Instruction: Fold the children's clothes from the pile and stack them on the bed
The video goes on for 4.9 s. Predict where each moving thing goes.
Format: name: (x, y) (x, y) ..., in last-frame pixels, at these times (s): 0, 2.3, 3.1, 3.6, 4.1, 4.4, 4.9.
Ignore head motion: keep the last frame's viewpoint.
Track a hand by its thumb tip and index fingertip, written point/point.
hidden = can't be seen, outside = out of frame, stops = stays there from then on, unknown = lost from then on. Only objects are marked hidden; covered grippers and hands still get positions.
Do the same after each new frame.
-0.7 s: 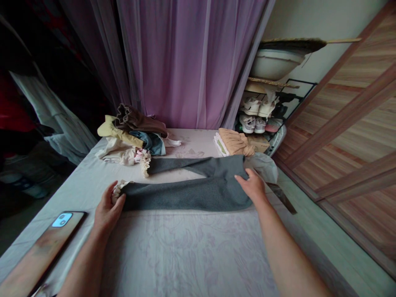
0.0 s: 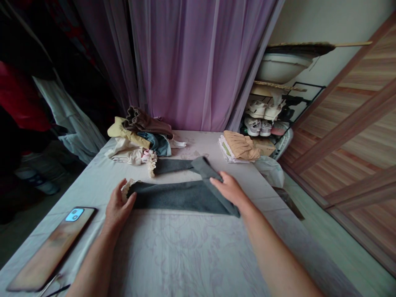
gray children's pants with lace cuffs: (184, 190) (203, 181) (199, 181) (196, 190) (200, 190) (201, 191) (203, 193)
left hand: (133, 192)/(125, 180) (152, 160)/(153, 156) (156, 178)/(155, 179) (174, 188)/(171, 190) (200, 182)/(196, 191) (209, 185)/(206, 191) (206, 185)/(203, 189)
right hand: (211, 179)/(212, 178) (252, 177)/(248, 177) (242, 189)/(245, 181) (246, 191)/(247, 188) (248, 190)/(249, 192) (251, 190)/(250, 186) (252, 190)/(249, 191)

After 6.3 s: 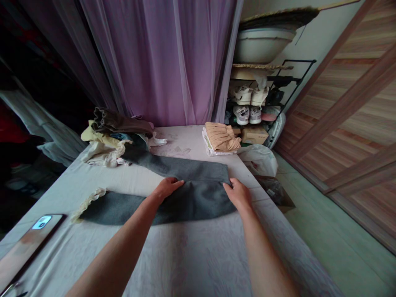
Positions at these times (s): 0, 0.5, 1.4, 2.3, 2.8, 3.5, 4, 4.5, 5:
gray children's pants with lace cuffs: (179, 191) (179, 192) (178, 190) (172, 189) (179, 169) (182, 167) (170, 184) (163, 192) (167, 192)
left hand: (183, 181)/(180, 188) (181, 184)/(177, 181) (165, 194)/(167, 191) (101, 214)/(114, 211) (130, 146)/(136, 146) (135, 148)/(137, 145) (113, 196)/(121, 194) (125, 193)/(133, 193) (177, 175)/(172, 179)
right hand: (224, 184)/(226, 182) (230, 183)/(227, 174) (229, 186)/(230, 178) (226, 205)/(220, 202) (223, 168)/(223, 172) (222, 167)/(222, 165) (235, 194)/(225, 190) (225, 183)/(217, 182) (213, 184)/(209, 181)

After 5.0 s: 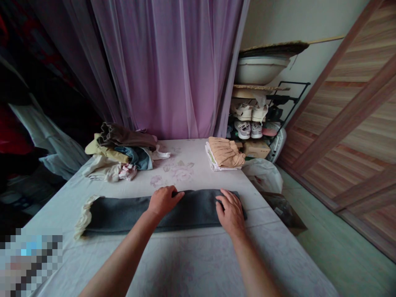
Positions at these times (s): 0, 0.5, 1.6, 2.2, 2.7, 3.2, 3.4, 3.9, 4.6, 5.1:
left hand: (182, 192)/(176, 196) (191, 197)/(189, 206) (188, 189)/(186, 197) (185, 196)/(187, 197) (181, 193)/(186, 191) (179, 196)/(178, 192) (178, 196)/(177, 194) (149, 203)/(143, 200) (121, 212)/(119, 202) (153, 221)/(157, 213)
right hand: (220, 203)/(216, 199) (239, 197)/(242, 194) (237, 202)/(241, 200) (244, 207)/(244, 199) (240, 209)/(241, 201) (241, 204)/(241, 196) (208, 201)/(202, 196) (202, 221)/(197, 217) (200, 224)/(197, 220) (185, 191)/(182, 185)

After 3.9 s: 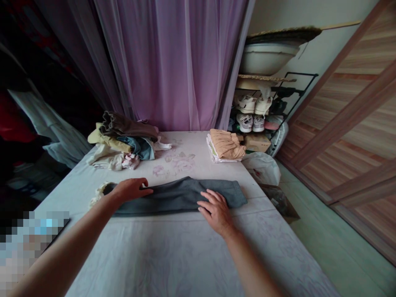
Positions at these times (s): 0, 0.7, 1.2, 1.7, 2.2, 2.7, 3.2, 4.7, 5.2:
left hand: (151, 190)/(145, 188) (125, 198)/(122, 189) (155, 207)/(159, 200) (155, 211)/(158, 195) (155, 211)/(158, 196) (155, 211)/(158, 196) (155, 211)/(158, 196) (155, 209)/(157, 194) (152, 203)/(152, 194)
right hand: (201, 207)/(197, 204) (199, 210)/(196, 207) (186, 180)/(182, 175) (179, 184)/(183, 185) (181, 185)/(185, 186) (183, 176)/(183, 179) (188, 183)/(185, 186) (209, 190)/(212, 180) (213, 197)/(211, 193)

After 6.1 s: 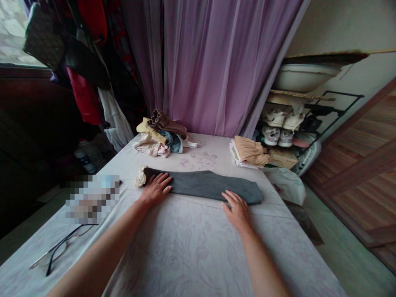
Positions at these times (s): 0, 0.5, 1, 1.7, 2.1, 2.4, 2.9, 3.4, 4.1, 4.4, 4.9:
gray children's pants with lace cuffs: (199, 184) (200, 184) (198, 180) (196, 189) (195, 189) (194, 188) (195, 188) (196, 188) (197, 175) (197, 174) (201, 184)
left hand: (170, 186)/(172, 179) (150, 186)/(160, 183) (142, 161)/(148, 160) (161, 173)/(160, 173) (160, 168)/(164, 168) (186, 199)/(189, 195) (187, 193)/(188, 192) (174, 186)/(180, 185) (181, 180)/(182, 170) (171, 180)/(171, 180) (167, 170)/(168, 169)
right hand: (225, 202)/(221, 194) (244, 201)/(235, 195) (257, 183)/(250, 175) (232, 185)/(229, 183) (233, 188)/(231, 185) (228, 192)/(225, 190) (233, 192)/(230, 187) (249, 194)/(253, 195) (247, 175)/(248, 170) (246, 181)/(251, 173) (254, 194)/(247, 188)

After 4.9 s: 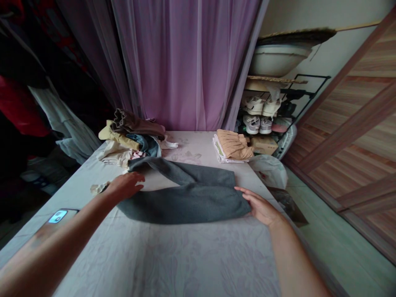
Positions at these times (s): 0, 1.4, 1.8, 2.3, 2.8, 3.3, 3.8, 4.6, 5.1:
gray children's pants with lace cuffs: (184, 194) (188, 181) (187, 166) (179, 193) (180, 192) (180, 193) (179, 196) (178, 199) (178, 200)
left hand: (142, 185)/(144, 182) (152, 163)/(155, 164) (148, 151)/(149, 149) (128, 203)/(135, 201) (121, 197)/(131, 192) (143, 210)/(146, 200) (143, 214)/(148, 212) (192, 180)/(184, 185) unknown
right hand: (242, 195)/(234, 188) (234, 186)/(235, 183) (240, 174)/(241, 170) (254, 206)/(241, 192) (237, 191)/(238, 183) (242, 187)/(245, 188) (246, 195)/(247, 201) (223, 193)/(225, 183) (224, 193)/(225, 183)

